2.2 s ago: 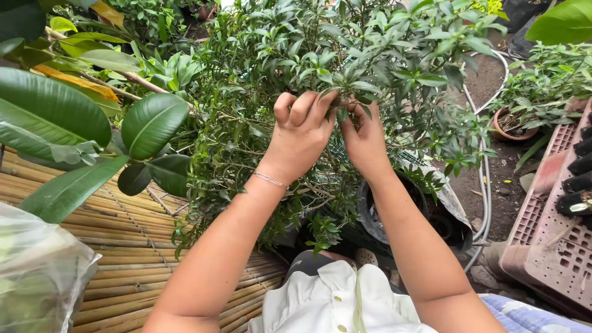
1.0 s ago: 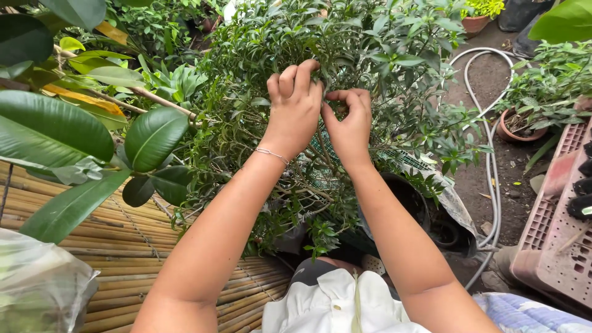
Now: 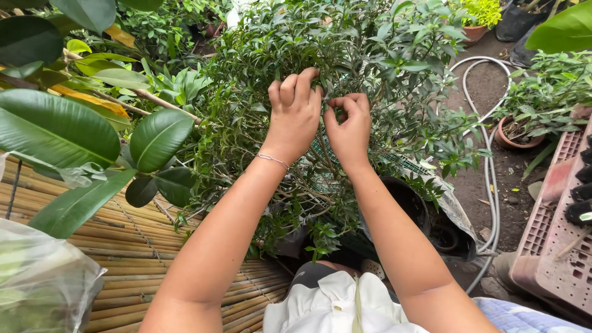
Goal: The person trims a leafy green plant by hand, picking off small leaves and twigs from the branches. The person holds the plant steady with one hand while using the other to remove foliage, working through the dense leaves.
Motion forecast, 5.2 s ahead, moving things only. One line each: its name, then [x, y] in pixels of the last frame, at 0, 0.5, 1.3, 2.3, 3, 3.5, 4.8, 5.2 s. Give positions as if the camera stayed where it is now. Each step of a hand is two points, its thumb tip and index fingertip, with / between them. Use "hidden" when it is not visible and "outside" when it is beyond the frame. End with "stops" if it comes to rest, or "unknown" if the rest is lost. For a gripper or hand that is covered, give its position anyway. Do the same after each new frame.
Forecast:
clear plastic sheet: hidden hidden hidden hidden [381, 204] [385, 197] [386, 185] [371, 167]
left hand: [313, 102]/[315, 92] [317, 109]/[326, 93] [312, 106]/[320, 93] [371, 217]/[382, 205] [364, 221]/[367, 213] [373, 215]/[377, 200] [374, 173]/[373, 171] [352, 161]/[361, 151]
right hand: [328, 109]/[331, 104] [325, 111]/[333, 102] [326, 113]/[326, 107] [394, 223]/[394, 217] [391, 197]/[386, 192] [396, 213]/[394, 210] [407, 171]/[407, 170] [387, 208]/[385, 195]

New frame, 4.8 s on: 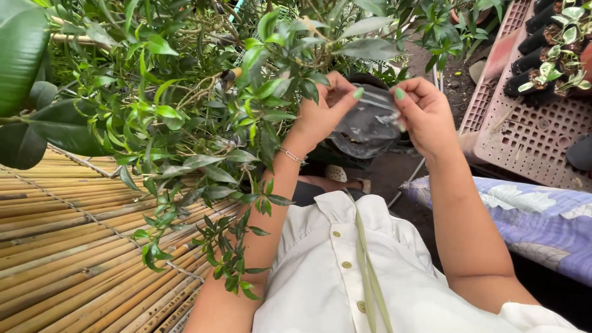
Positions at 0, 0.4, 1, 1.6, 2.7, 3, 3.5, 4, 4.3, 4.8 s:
clear plastic sheet: [372, 111] [358, 91] [358, 92] [359, 93] [370, 117] [372, 112] [361, 121] [361, 129] [359, 126] [358, 122]
left hand: [359, 98]/[356, 96] [334, 84]/[342, 69] [335, 87]/[345, 72] [335, 104]/[335, 97] [357, 107]/[368, 101] [358, 102]/[373, 93] [329, 110]/[356, 103] [342, 117]/[368, 112] [343, 115]/[365, 110] [354, 110]/[366, 102]
right hand: [398, 92]/[397, 91] [356, 135]/[353, 121] [368, 135]/[367, 134] [362, 116]/[358, 111] [358, 104]/[368, 95] [358, 103]/[377, 93] [380, 125]/[382, 118] [387, 118]/[377, 101] [374, 137]/[363, 121] [386, 118]/[381, 101]

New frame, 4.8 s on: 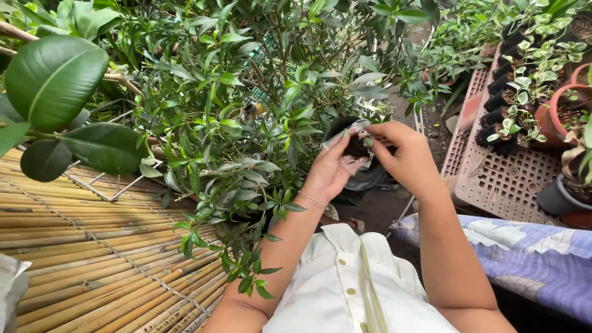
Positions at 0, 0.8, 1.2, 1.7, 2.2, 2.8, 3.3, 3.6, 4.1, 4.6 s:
clear plastic sheet: [350, 146] [356, 106] [360, 76] [361, 99] [360, 104] [346, 93] [344, 89] [344, 91] [349, 72] [363, 66]
clump of dark soil: [357, 145] [355, 106] [361, 73] [363, 91] [357, 91] [350, 91] [354, 87] [344, 93] [350, 75] [364, 68]
left hand: [345, 137]/[355, 131] [321, 99]/[345, 91] [342, 59]/[357, 59] [338, 82]/[368, 71] [370, 104]/[369, 103] [368, 85]/[363, 71] [366, 89]/[357, 80] [364, 88]/[356, 75] [362, 78]/[344, 64] [375, 75]/[354, 46]
right hand: [373, 143]/[369, 128] [399, 101]/[398, 89] [411, 36]/outside [427, 87]/[411, 79] [413, 82]/[404, 75] [384, 77]/[387, 61] [380, 81]/[380, 65] [376, 77]/[371, 63] [399, 49]/[386, 51] [410, 28]/[392, 32]

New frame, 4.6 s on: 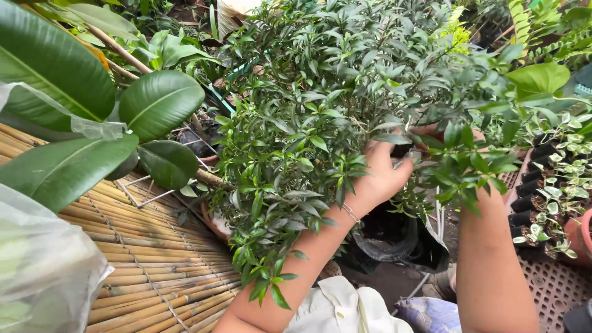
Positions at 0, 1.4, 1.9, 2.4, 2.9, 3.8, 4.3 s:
clear plastic sheet: [400, 148] [396, 137] [399, 121] [397, 114] [393, 117] [418, 131] [417, 129]
left hand: [409, 158]/[395, 130] [407, 141]/[404, 122] [402, 129]/[405, 107] [405, 120]/[408, 109] [407, 123]/[405, 116] [402, 120]/[401, 98] [412, 122]/[415, 114]
right hand: [447, 128]/[430, 126] [434, 138]/[429, 121] [431, 132]/[447, 129] [448, 144]/[440, 135] [443, 140]/[444, 128] [434, 135]/[440, 123] [431, 137]/[432, 126]

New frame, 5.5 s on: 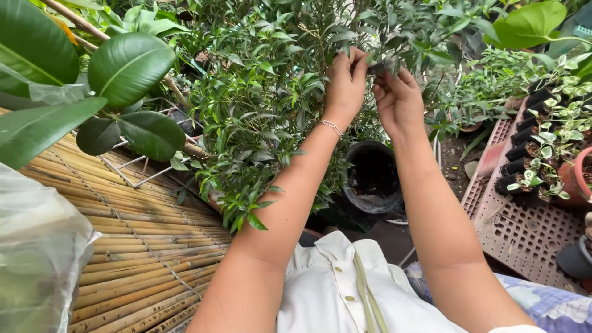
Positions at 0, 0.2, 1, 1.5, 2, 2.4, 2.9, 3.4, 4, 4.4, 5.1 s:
left hand: [368, 57]/[364, 62] [365, 54]/[362, 59] [366, 64]/[370, 57] [381, 80]/[376, 67] [379, 75]/[373, 68] [379, 76]/[379, 66] [371, 73]/[376, 62] [363, 67]/[363, 61] [360, 74]/[359, 70] [361, 77]/[361, 79] [362, 75]/[368, 74]
right hand: [392, 72]/[392, 67] [390, 74]/[390, 69] [406, 75]/[413, 61] [397, 75]/[400, 67] [392, 74]/[394, 71] [393, 73]/[395, 70] [401, 72]/[403, 65] [395, 70]/[398, 66] [392, 67]/[396, 69] [394, 69]/[396, 70] [390, 78]/[391, 80]

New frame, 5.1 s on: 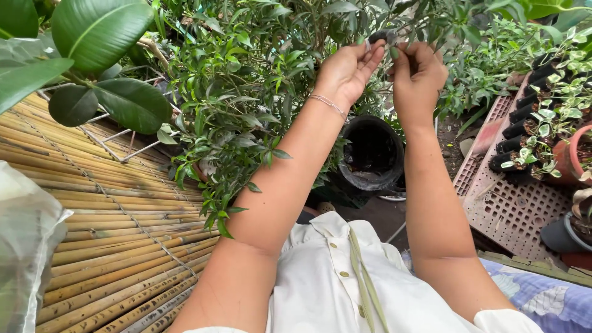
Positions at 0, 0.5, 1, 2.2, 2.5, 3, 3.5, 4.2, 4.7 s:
clear plastic sheet: [382, 38] [396, 48] [392, 53] [395, 41] [398, 44] [394, 47] [390, 47] [399, 45] [396, 53]
left hand: [364, 44]/[371, 44] [377, 54]/[378, 49] [378, 61]/[386, 65] [381, 52]/[386, 54] [378, 51]/[384, 55] [378, 64]/[384, 61] [384, 67]/[378, 62] [384, 57]/[388, 51] [384, 62]/[385, 54]
right hand: [397, 49]/[398, 51] [394, 60]/[395, 59] [394, 62]/[403, 60] [389, 67]/[402, 53] [393, 63]/[397, 53] [391, 61]/[396, 62] [388, 60]/[395, 58] [388, 67]/[391, 65] [385, 71]/[387, 67]

